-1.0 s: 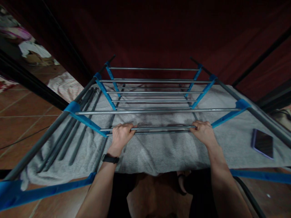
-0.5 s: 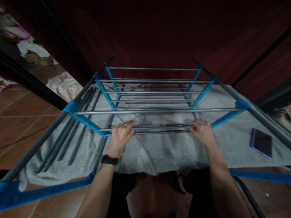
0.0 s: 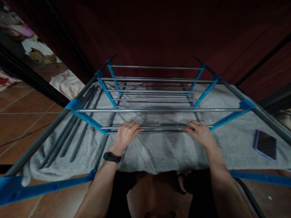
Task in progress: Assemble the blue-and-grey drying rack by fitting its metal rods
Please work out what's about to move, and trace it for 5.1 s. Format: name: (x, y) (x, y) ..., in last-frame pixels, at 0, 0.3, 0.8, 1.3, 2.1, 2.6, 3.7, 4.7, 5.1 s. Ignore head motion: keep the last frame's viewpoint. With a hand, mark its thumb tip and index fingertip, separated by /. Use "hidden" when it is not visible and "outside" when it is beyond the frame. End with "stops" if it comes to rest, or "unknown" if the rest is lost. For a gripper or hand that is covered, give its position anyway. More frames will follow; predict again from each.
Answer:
grey metal rod: (87, 124) (87, 124) (87, 124) (87, 124) (87, 124) (87, 124) (80, 126) outside (73, 140)
left hand: (143, 130)/(139, 130) (143, 130)/(139, 130) (144, 130)/(139, 131) (146, 130)/(144, 128) (144, 116)/(148, 109) (146, 113)/(146, 110) (75, 150)/(74, 146) (11, 216)/(31, 213) unknown
right hand: (184, 129)/(186, 129) (184, 129)/(186, 129) (184, 129)/(185, 127) (184, 128)/(182, 126) (205, 115)/(205, 108) (204, 113)/(204, 108) (205, 114)/(204, 108) (199, 120)/(206, 110) (189, 129)/(185, 123)

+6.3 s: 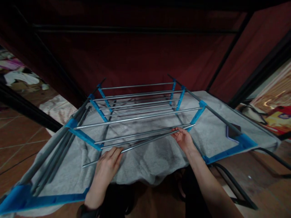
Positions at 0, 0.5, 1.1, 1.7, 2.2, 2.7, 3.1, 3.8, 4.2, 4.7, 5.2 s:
grey metal rod: (143, 144) (144, 136) (141, 136) (139, 133) (144, 132) (144, 131) (145, 132) stops
left hand: (122, 154)/(123, 150) (139, 141)/(139, 137) (137, 139)/(136, 136) (136, 137)/(135, 134) (135, 139)/(135, 134) (134, 137)/(135, 132) (136, 138)/(136, 134) (137, 139)/(137, 137) (138, 139)/(137, 136) (134, 138)/(134, 135) (136, 139)/(135, 136)
right hand: (178, 129)/(178, 129) (181, 128)/(182, 126) (183, 124)/(183, 124) (180, 120)/(181, 121) (183, 120)/(183, 120) (178, 121)/(179, 122) (177, 123)/(178, 122) (177, 123)/(179, 124) (175, 124)/(176, 123) (172, 126)/(173, 124) (171, 126)/(172, 127)

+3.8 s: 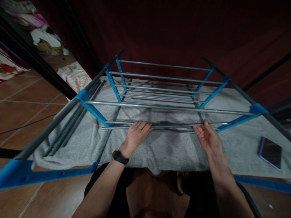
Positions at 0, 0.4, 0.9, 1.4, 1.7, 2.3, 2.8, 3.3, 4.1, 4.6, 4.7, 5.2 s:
grey metal rod: (165, 126) (165, 125) (162, 125) (163, 126) (165, 127) (167, 128) (168, 129) (171, 129) (169, 130) (171, 129) (171, 129) (174, 130)
right hand: (205, 123)/(206, 125) (202, 124)/(203, 123) (198, 126)/(199, 124) (197, 125)/(197, 127) (196, 126)/(196, 127) (187, 129)/(187, 126) (183, 130)/(184, 127) (181, 131)/(182, 128) (182, 131)/(182, 128) (183, 130)/(183, 128) (183, 130)/(183, 128) (181, 132)/(182, 129)

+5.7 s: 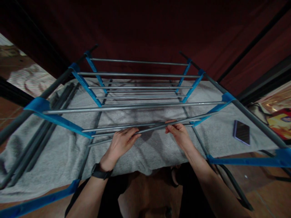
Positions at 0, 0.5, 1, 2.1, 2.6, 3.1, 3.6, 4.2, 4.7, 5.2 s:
grey metal rod: (155, 128) (156, 129) (156, 129) (154, 127) (145, 126) (146, 126) (147, 125) (148, 124) (152, 125) (153, 126)
left hand: (139, 136)/(139, 131) (140, 137)/(139, 131) (139, 136)/(139, 132) (132, 133)/(131, 130) (124, 130)/(124, 127) (122, 130)/(122, 129) (120, 129)/(118, 128) (115, 128)/(116, 125) (123, 131)/(125, 128) (127, 132)/(129, 130)
right hand: (168, 126)/(166, 123) (167, 127)/(167, 126) (167, 128)/(167, 126) (174, 123)/(172, 124) (176, 122)/(173, 122) (179, 121)/(177, 120) (181, 120)/(179, 120) (190, 118)/(189, 117) (191, 116)/(189, 118) (190, 119)/(187, 118)

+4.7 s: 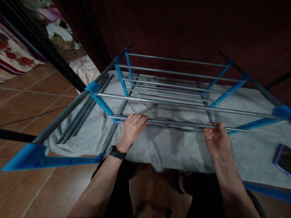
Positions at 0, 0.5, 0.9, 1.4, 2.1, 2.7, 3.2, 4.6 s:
grey metal rod: (174, 123) (175, 125) (176, 126) (180, 128) (180, 130) (177, 128) (175, 128) (174, 128)
left hand: (146, 122)/(148, 120) (149, 125)/(150, 122) (156, 128)/(155, 125) (158, 129)/(160, 128) (160, 130)/(162, 130) (161, 129)/(160, 126) (160, 130)/(159, 127) (158, 131)/(158, 126)
right hand: (220, 123)/(218, 125) (218, 127)/(216, 125) (216, 127)/(215, 125) (215, 128)/(216, 127) (215, 129)/(218, 127) (217, 128)/(216, 126) (212, 127)/(211, 126) (212, 125)/(208, 126)

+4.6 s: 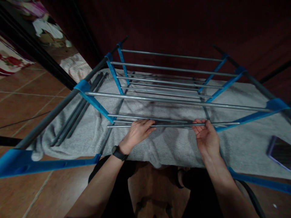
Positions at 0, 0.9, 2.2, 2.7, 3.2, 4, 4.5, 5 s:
grey metal rod: (170, 125) (170, 125) (165, 127) (162, 126) stops
right hand: (208, 121)/(204, 122) (204, 122)/(202, 121) (191, 127)/(190, 125) (186, 128)/(186, 125) stops

